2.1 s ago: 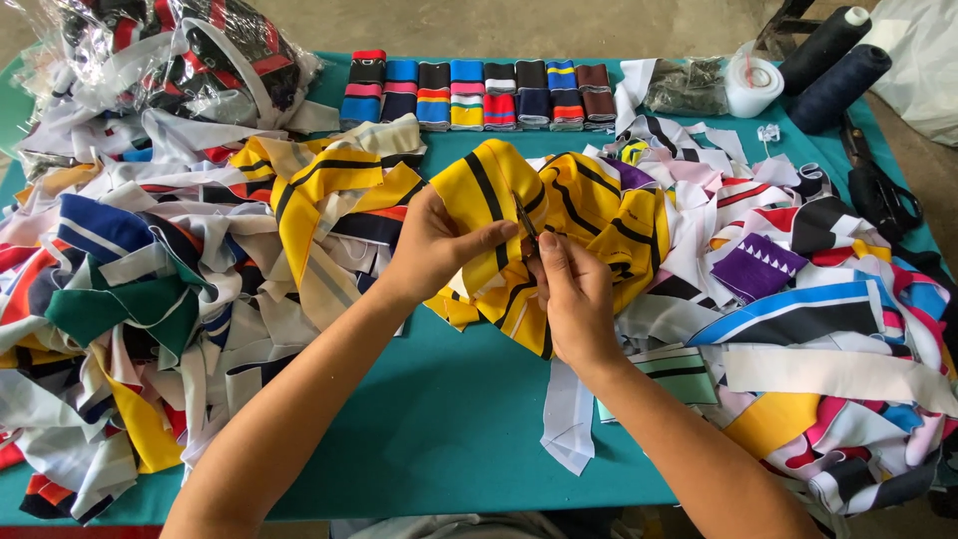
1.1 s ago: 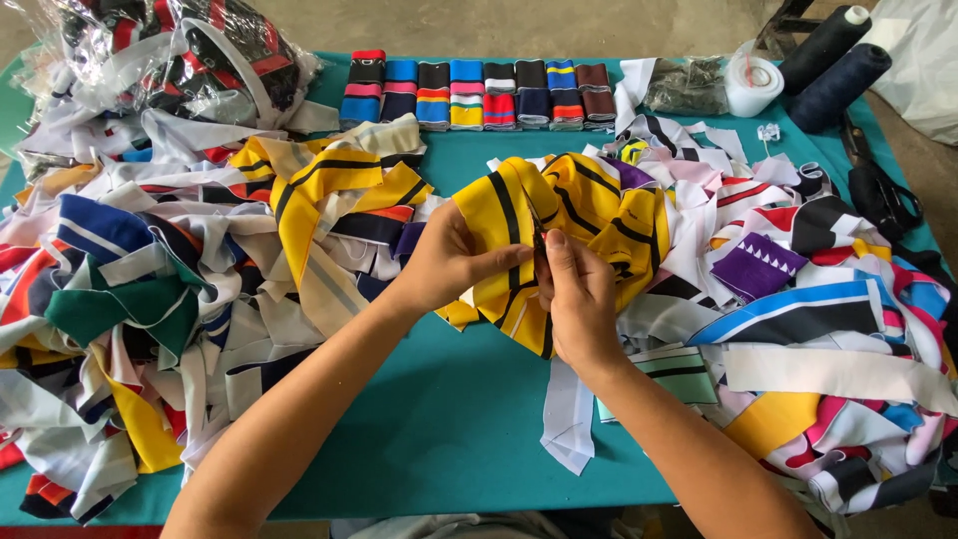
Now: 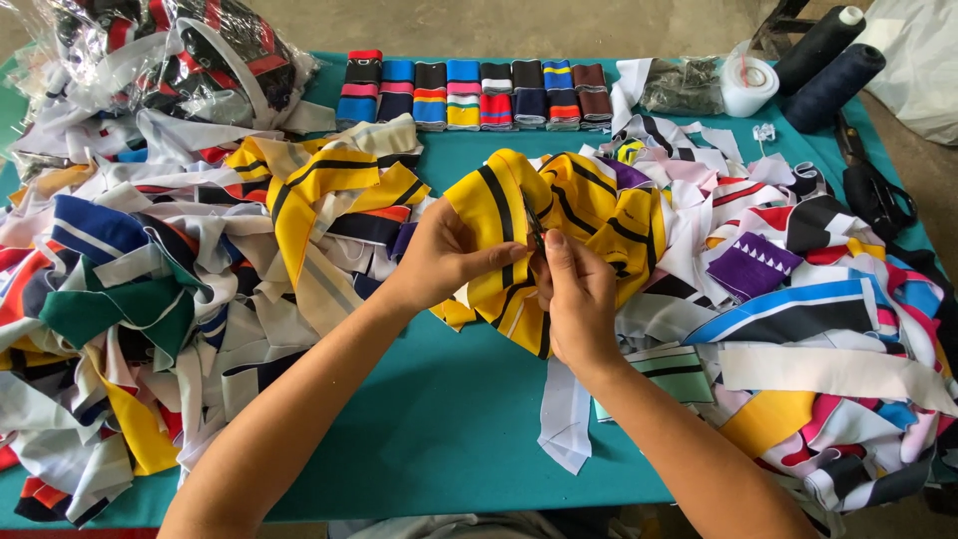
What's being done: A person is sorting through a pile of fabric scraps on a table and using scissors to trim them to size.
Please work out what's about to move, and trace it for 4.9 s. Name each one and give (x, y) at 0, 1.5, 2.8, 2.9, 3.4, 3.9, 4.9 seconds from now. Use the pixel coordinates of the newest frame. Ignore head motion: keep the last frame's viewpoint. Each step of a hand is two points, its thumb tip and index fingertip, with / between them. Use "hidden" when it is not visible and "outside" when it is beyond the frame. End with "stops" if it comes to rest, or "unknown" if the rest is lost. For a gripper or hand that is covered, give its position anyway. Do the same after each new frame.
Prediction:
yellow fabric with black stripes: (551, 228) (552, 229) (551, 231) (551, 231) (539, 226) (521, 245) (558, 218)
small red-handled thread snips: (536, 235) (540, 233) (545, 238) (546, 243) (527, 250) (581, 230) (575, 219)
left hand: (524, 259)/(514, 209) (530, 275)/(525, 224) (530, 293)/(535, 233) (530, 292)/(536, 231) (506, 245)/(499, 194) (417, 155)/(435, 183) (467, 213)/(472, 196)
right hand: (558, 238)/(531, 264) (558, 227)/(540, 276) (558, 231)/(542, 276) (560, 231)/(546, 274) (503, 259)/(540, 287) (568, 233)/(569, 224) (663, 183)/(677, 162)

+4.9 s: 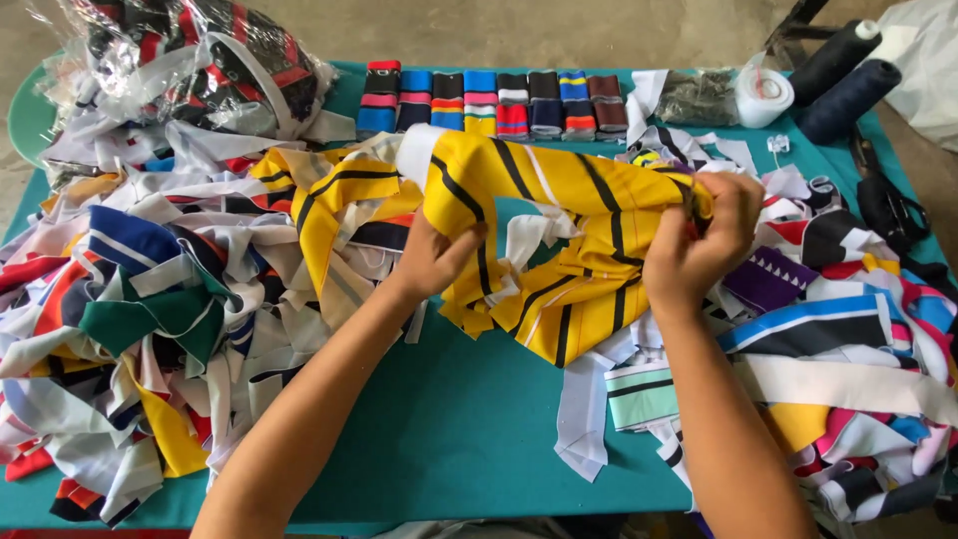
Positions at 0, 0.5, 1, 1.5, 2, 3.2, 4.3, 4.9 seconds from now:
yellow fabric with black stripes: (576, 232) (539, 255) (555, 238) (562, 235) (564, 236) stops
small red-handled thread snips: (592, 232) (590, 226) (532, 258) (536, 249) (535, 251) (540, 250) stops
left hand: (486, 225)/(492, 210) (493, 213)/(490, 210) (503, 236)/(501, 201) (520, 260)/(519, 215) (523, 259)/(520, 209) (541, 254)/(535, 213) (533, 253)/(532, 213) (535, 247)/(529, 213)
right hand: (680, 199)/(695, 180) (572, 216)/(576, 222) (544, 245)/(528, 278) (552, 235)/(533, 280) (551, 240)/(535, 285) (558, 242)/(538, 284) stops

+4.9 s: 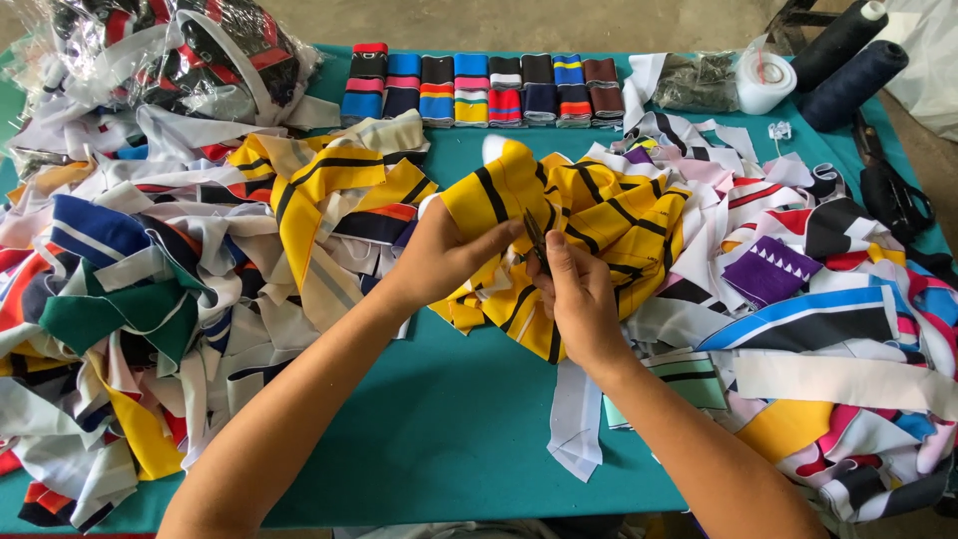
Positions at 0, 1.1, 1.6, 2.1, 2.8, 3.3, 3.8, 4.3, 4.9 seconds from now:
left hand: (527, 236)/(521, 201) (537, 238)/(522, 192) (543, 255)/(531, 205) (542, 264)/(534, 211) (541, 269)/(536, 217) (540, 272)/(534, 214) (536, 267)/(529, 210) (543, 286)/(542, 228) (544, 291)/(545, 236)

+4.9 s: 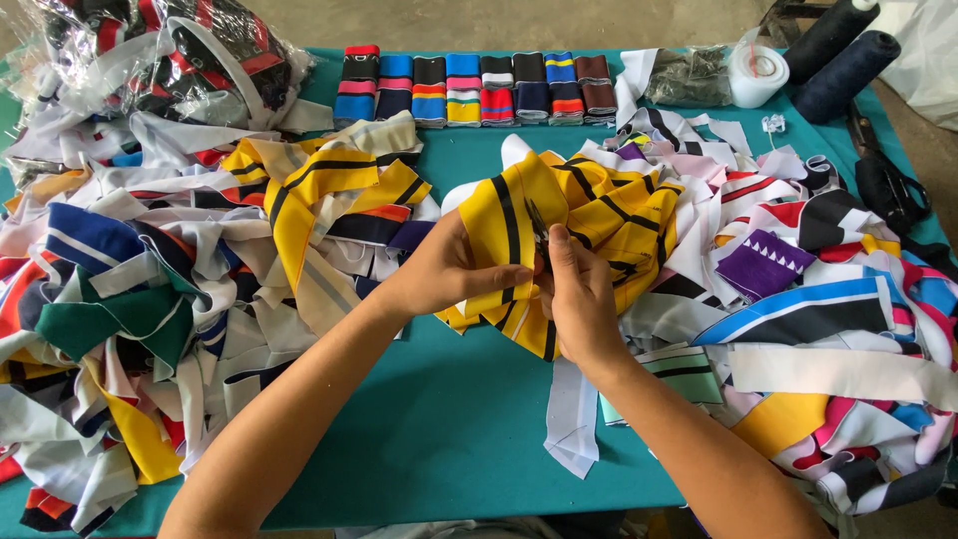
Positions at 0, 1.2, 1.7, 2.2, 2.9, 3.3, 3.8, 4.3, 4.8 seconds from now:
left hand: (535, 289)/(534, 233) (536, 291)/(537, 235) (537, 294)/(539, 240) (533, 299)/(540, 240) (527, 302)/(539, 238) (527, 305)/(539, 238) stops

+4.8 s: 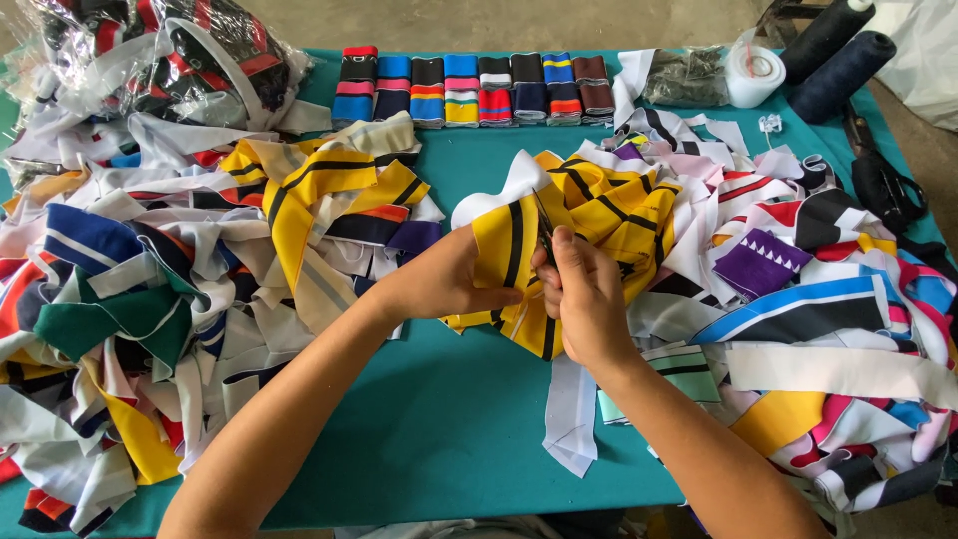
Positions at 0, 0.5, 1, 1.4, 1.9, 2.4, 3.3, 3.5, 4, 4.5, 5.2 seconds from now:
yellow fabric with black stripes: (576, 225) (578, 225) (578, 225) (576, 226) (550, 264) (555, 278) (537, 273) (534, 268) (539, 275) (553, 279) (542, 277)
small red-handled thread snips: (546, 231) (550, 229) (548, 230) (545, 228) (588, 204) (545, 227) (546, 221) (544, 207) (568, 215) (545, 236) (556, 222)
left hand: (519, 309)/(536, 247) (519, 315)/(536, 256) (512, 319)/(531, 260) (515, 308)/(529, 251) (459, 163)/(468, 215) (503, 252)/(494, 281) (500, 230)/(510, 220) (488, 232)/(473, 197) (492, 232)/(505, 203) (482, 228)/(485, 189) (500, 243)/(504, 190)
right hand: (561, 231)/(531, 265) (564, 229)/(535, 264) (561, 231)/(537, 266) (562, 226)/(536, 264) (564, 196)/(572, 228) (526, 236)/(526, 251) (516, 233)/(526, 234) (522, 225)/(530, 227) (537, 207)/(544, 221) (523, 238)/(527, 260) (521, 237)/(524, 236)

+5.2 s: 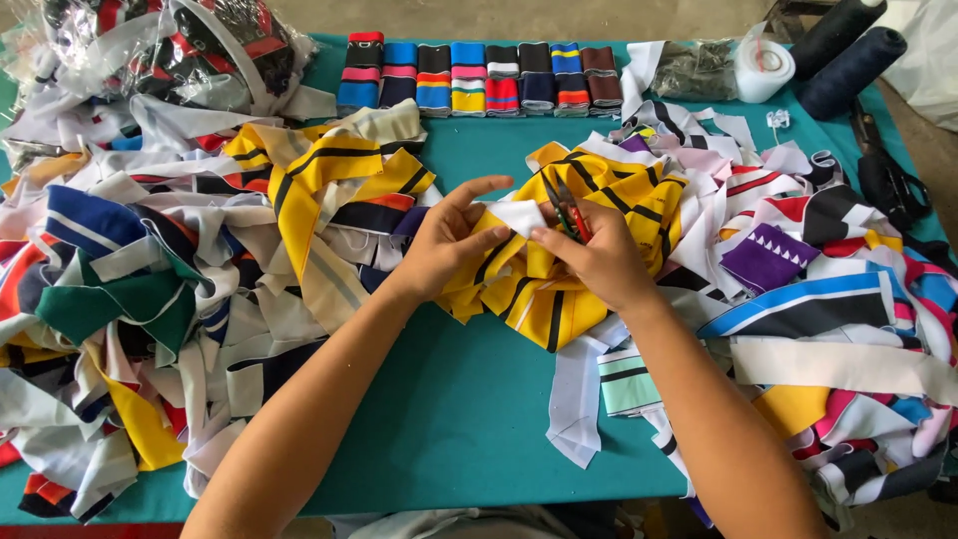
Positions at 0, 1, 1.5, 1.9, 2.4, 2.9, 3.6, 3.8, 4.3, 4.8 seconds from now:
yellow fabric with black stripes: (551, 266) (579, 232) stops
small red-handled thread snips: (566, 211) (524, 252) (534, 239) (538, 238) (541, 239) (522, 241) stops
left hand: (509, 231)/(514, 178) (500, 203)/(491, 153) (512, 214)/(503, 159) (510, 215)/(503, 159) (508, 218)/(506, 155) (501, 225)/(520, 165) (502, 229)/(525, 168) (502, 227)/(524, 165) (507, 235)/(531, 170) (511, 242)/(533, 177)
right hand: (531, 225)/(533, 224) (535, 237)/(513, 274) (546, 229)/(523, 266) (550, 227)/(528, 265) (550, 223)/(531, 264) (538, 234)/(518, 281) (534, 241)/(524, 285) stops

